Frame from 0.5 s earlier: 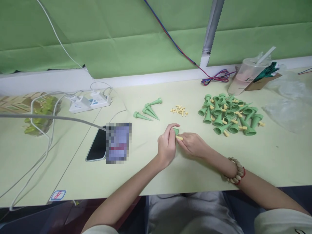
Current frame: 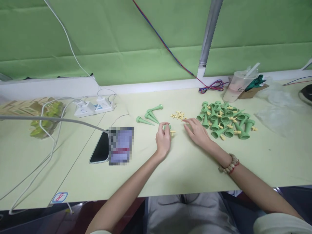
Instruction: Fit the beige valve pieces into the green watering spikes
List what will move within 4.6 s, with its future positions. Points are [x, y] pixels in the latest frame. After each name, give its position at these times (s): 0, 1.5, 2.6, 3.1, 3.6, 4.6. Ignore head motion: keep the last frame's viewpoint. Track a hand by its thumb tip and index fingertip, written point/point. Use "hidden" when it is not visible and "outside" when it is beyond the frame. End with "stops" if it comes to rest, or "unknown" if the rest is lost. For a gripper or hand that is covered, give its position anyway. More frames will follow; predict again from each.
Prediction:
green watering spike: [166, 129] [171, 133] [171, 132] [172, 132] [171, 131] [174, 129]
left hand: [168, 126]/[170, 126] [173, 133]/[175, 131] [171, 129]/[174, 129] [173, 129]/[176, 130] [172, 128]/[175, 129] [175, 130]/[174, 121]
right hand: [186, 125]/[183, 122] [177, 136]/[176, 127] [177, 135]/[177, 142] [179, 130]/[178, 139] [177, 134]/[176, 135] [178, 127]/[178, 137]

